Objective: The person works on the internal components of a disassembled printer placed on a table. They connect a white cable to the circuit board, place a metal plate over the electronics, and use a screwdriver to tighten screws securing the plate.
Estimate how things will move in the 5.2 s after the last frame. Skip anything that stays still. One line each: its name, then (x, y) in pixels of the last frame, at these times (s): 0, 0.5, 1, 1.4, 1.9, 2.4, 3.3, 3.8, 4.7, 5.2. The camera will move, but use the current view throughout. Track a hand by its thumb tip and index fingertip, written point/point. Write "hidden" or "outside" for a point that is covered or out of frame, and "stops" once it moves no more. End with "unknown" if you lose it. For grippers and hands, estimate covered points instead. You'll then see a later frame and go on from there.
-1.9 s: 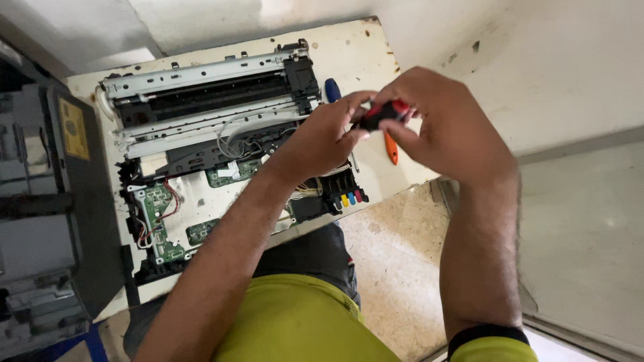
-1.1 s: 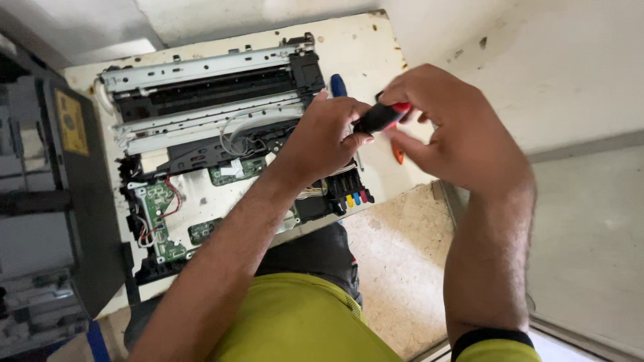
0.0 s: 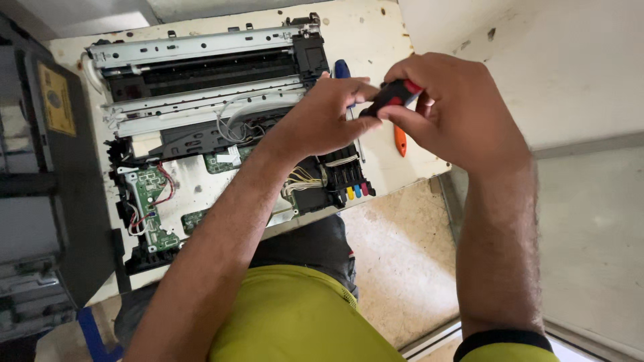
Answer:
red and black screwdriver: (380, 103) (381, 110) (417, 148) (380, 127) (374, 125) stops
left hand: (382, 120)/(385, 116) (310, 102)/(315, 67) (285, 133)/(283, 123) (294, 123)/(295, 124) (267, 135)/(258, 133) (265, 131)/(254, 135) (274, 129)/(266, 135) (268, 134)/(267, 142) (279, 134)/(279, 142) (281, 113)/(286, 111)
right hand: (380, 109)/(390, 97) (376, 89)/(417, 94) (424, 163)/(440, 158) (377, 136)/(399, 131) (370, 135)/(391, 128) (373, 134)/(391, 129) (373, 136)/(388, 132) stops

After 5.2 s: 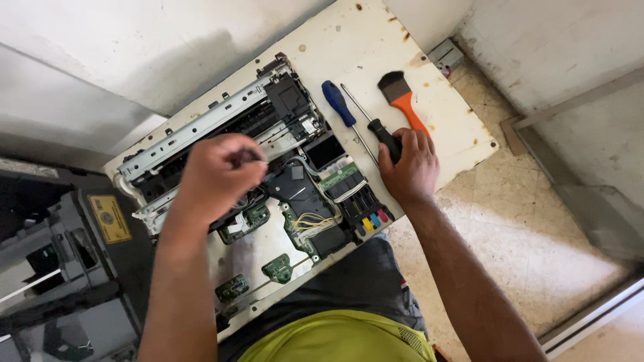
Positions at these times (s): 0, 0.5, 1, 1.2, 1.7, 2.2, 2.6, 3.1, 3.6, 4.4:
red and black screwdriver: (380, 132) (379, 132) (378, 132) (378, 132) (378, 138) (380, 139) (416, 123) (414, 353) (333, 355) (310, 354)
left hand: (256, 174)/(262, 169) (229, 164)/(238, 174) (274, 182)/(269, 184) (279, 178)/(271, 179) (296, 302)/(290, 314) unknown
right hand: (381, 145)/(397, 137) (379, 146)/(396, 135) (379, 145)/(395, 136) (377, 147)/(393, 137) (397, 148)/(402, 135) (383, 153)/(399, 136) (428, 140)/(436, 132) outside/(437, 324) outside/(347, 325) outside/(315, 332)

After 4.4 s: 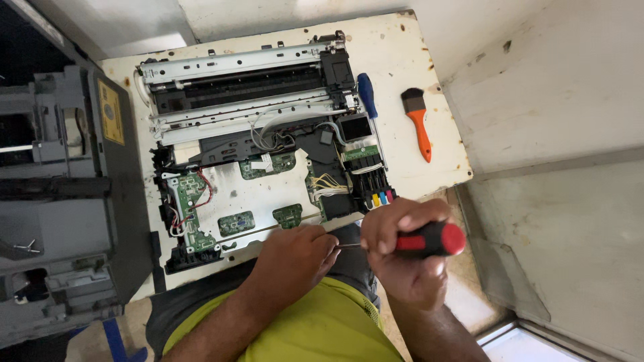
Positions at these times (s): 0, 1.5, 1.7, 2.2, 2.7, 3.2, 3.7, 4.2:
red and black screwdriver: (408, 242) (408, 243) (398, 247) (377, 220) (372, 188) (374, 187) (379, 189) (370, 186)
left hand: (337, 251)/(328, 252) (336, 253)/(328, 242) (337, 254)/(330, 244) (336, 238)/(326, 226) (324, 221)/(314, 210) (319, 219)/(317, 206) (323, 214)/(317, 207) (316, 217)/(306, 211)
right hand: (433, 261)/(405, 232) (443, 264)/(405, 233) (427, 275)/(383, 242) (395, 251)/(349, 220) (392, 195)/(354, 170) (390, 194)/(355, 172) (395, 198)/(358, 175) (384, 188)/(351, 171)

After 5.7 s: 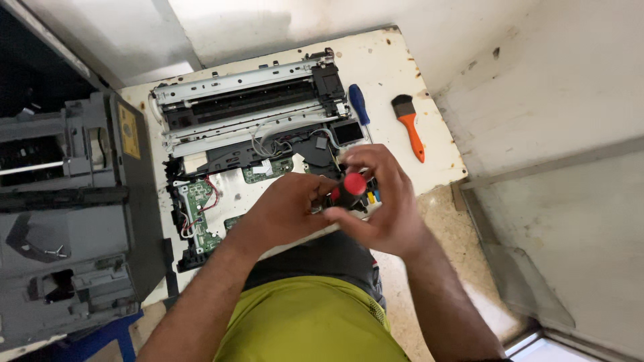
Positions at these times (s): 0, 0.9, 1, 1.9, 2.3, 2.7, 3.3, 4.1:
red and black screwdriver: (344, 194) (343, 192) (344, 191) (349, 193) (345, 197) (337, 205) stops
left hand: (346, 212)/(332, 199) (336, 208)/(346, 202) (342, 216)/(348, 197) (306, 190)/(318, 178) (232, 266)/(240, 251) (247, 256)/(258, 248) (251, 260)/(263, 252) (246, 260)/(257, 250)
right hand: (324, 211)/(346, 173) (349, 207)/(337, 174) (340, 201)/(352, 183) (324, 200)/(375, 195) (337, 206)/(351, 189) (336, 216)/(332, 194) (328, 216)/(361, 207) (340, 216)/(343, 194)

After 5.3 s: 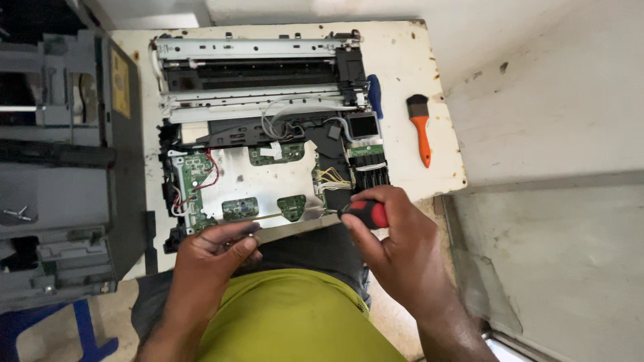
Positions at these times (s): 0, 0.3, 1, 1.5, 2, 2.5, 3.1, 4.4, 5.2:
red and black screwdriver: (359, 212) (394, 201) (413, 222) (402, 221) (392, 224) (381, 189) (374, 132) (444, 181) (450, 193)
left hand: (253, 243)/(253, 224) (258, 234)/(260, 230) (318, 225)/(314, 215) (316, 224)/(316, 216) (316, 225)/(312, 218) (317, 200)/(309, 188) (312, 156)/(307, 160) (327, 156)/(325, 157) (326, 167)/(330, 165)
right hand: (350, 218)/(363, 200) (395, 201)/(418, 189) (459, 222)/(461, 199) (437, 222)/(443, 199) (422, 227)/(431, 202) (387, 195)/(404, 168) (381, 117)/(393, 105) (467, 177)/(473, 167) (479, 193)/(485, 184)

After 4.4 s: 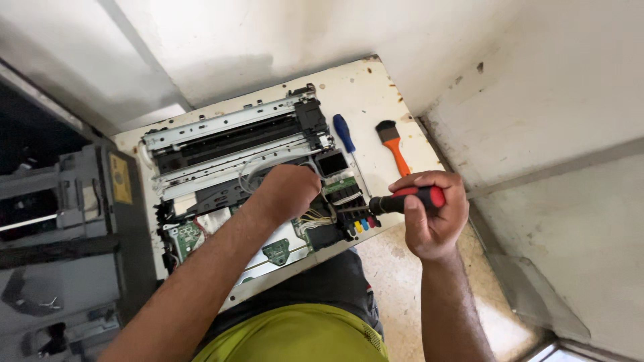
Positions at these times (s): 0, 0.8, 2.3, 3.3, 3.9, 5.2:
red and black screwdriver: (390, 203) (401, 212) (355, 232) (332, 242) (324, 244) (329, 232)
left hand: (308, 195)/(308, 195) (310, 204)/(314, 201) (293, 255)/(291, 252) (296, 269)/(291, 263) (297, 263)/(292, 258) (303, 245)/(301, 236)
right hand: (407, 196)/(415, 185) (423, 208)/(431, 197) (395, 220)/(399, 196) (361, 230)/(365, 210) (353, 235)/(358, 211) (345, 228)/(351, 211)

